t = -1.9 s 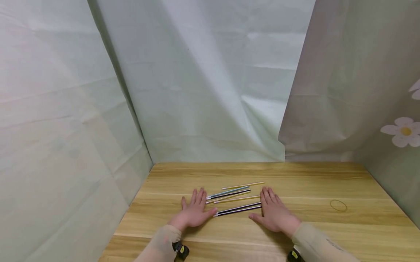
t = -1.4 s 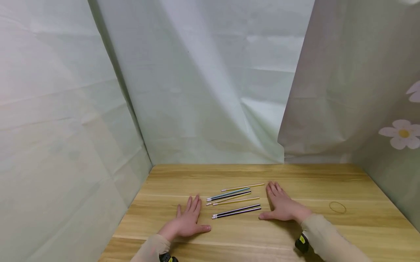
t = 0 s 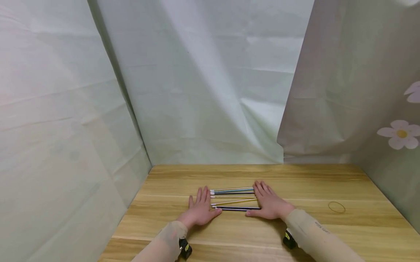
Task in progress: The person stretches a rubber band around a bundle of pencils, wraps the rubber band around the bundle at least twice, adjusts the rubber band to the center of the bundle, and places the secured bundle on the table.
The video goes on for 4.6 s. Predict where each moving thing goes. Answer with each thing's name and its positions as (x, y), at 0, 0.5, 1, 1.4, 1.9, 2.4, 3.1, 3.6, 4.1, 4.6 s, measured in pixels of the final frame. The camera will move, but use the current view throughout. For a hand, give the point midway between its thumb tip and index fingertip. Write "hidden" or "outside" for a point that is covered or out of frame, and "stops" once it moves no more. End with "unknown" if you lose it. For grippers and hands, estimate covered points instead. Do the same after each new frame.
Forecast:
right hand: (244, 199) (244, 197) (247, 197) (247, 203) (245, 201) (239, 199) (235, 204) stops

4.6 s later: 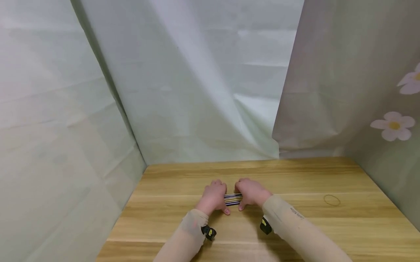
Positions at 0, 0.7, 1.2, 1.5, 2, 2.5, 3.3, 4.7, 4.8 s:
bundle of striped pencils: (232, 199) (233, 201) (233, 202) (234, 202) (233, 202) (235, 197) (242, 182) (240, 187) (240, 187)
left hand: (220, 205) (220, 209) (220, 210) (220, 210) (220, 210) (221, 202) (230, 185) (234, 191) (233, 190)
right hand: (232, 204) (234, 207) (234, 208) (235, 207) (235, 207) (236, 202) (241, 187) (242, 192) (244, 190)

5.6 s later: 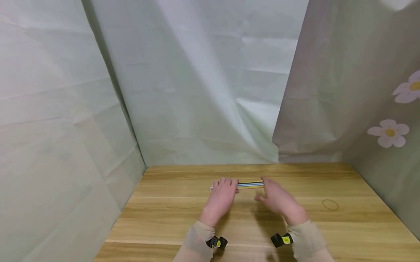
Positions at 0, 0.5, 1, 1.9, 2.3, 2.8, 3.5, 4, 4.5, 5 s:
right hand: (252, 188) (249, 190) (251, 189) (246, 189) (246, 187) (248, 189) (249, 187) (250, 188) (274, 188) (309, 197)

